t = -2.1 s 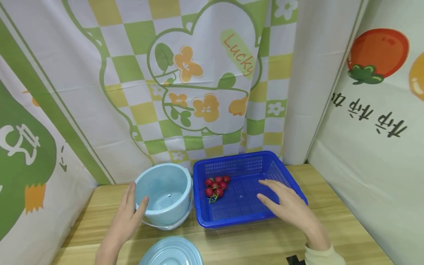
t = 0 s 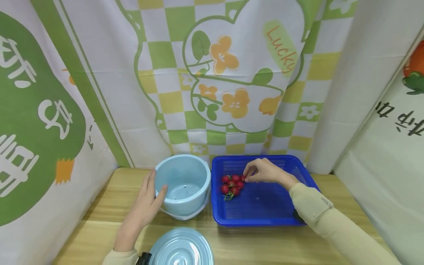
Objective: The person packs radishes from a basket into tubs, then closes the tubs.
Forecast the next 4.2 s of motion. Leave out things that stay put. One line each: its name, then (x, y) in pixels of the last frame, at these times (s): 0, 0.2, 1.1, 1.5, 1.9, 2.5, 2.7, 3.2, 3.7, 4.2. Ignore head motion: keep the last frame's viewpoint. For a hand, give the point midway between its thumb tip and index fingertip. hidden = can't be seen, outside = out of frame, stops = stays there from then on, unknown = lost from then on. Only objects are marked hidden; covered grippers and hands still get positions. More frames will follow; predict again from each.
right hand: (248, 178) (242, 176) (238, 183) (239, 184) (239, 185) (241, 186) stops

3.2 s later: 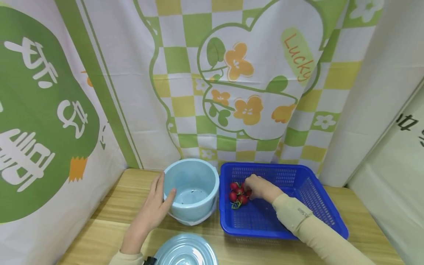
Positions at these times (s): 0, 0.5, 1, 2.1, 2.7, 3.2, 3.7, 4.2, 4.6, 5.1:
red radish with short stem: (248, 193) (247, 193) (248, 192) (242, 185) (235, 172) (222, 167) (208, 176) (200, 181) (198, 184) (198, 187)
right hand: (251, 196) (251, 197) (251, 197) (242, 188) (236, 171) (224, 168) (210, 176) (201, 181) (199, 183) (198, 189)

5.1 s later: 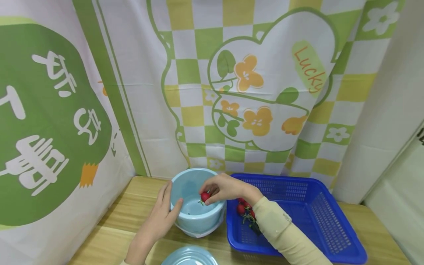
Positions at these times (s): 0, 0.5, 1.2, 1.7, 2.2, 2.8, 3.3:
right hand: (206, 199) (206, 201) (205, 202) (205, 202) (205, 201) (207, 194) (235, 179)

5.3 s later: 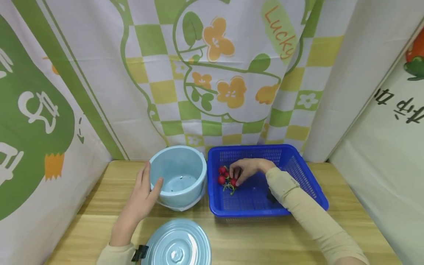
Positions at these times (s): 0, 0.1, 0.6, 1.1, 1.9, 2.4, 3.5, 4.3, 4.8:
red radish with curly green stem: (233, 182) (233, 182) (232, 182) (232, 182) (233, 182) (229, 181) (220, 158) (205, 155) (198, 157)
right hand: (237, 182) (236, 182) (234, 184) (234, 185) (235, 184) (230, 182) (222, 158) (207, 155) (200, 156)

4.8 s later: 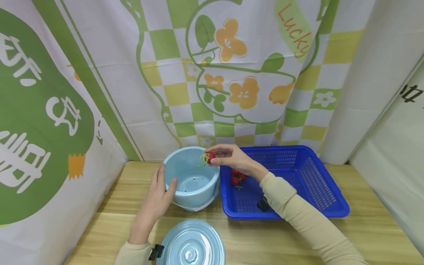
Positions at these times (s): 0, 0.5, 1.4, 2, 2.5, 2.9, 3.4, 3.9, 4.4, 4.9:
red radish with curly green stem: (210, 158) (204, 159) (199, 169) (199, 172) (198, 172) (199, 174) (198, 175) (198, 175) (199, 176) hidden
right hand: (212, 157) (207, 159) (200, 170) (200, 174) (200, 174) stops

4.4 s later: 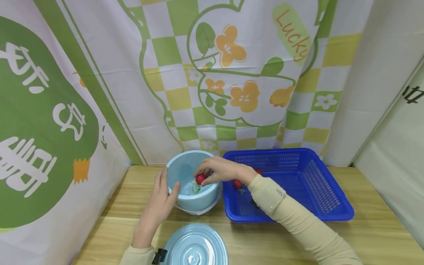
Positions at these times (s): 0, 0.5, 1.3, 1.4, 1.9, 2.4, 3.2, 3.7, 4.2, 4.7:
right hand: (201, 181) (201, 181) (202, 177) (203, 175) (211, 166) (232, 163) (245, 169) (247, 177) (246, 180) (245, 181)

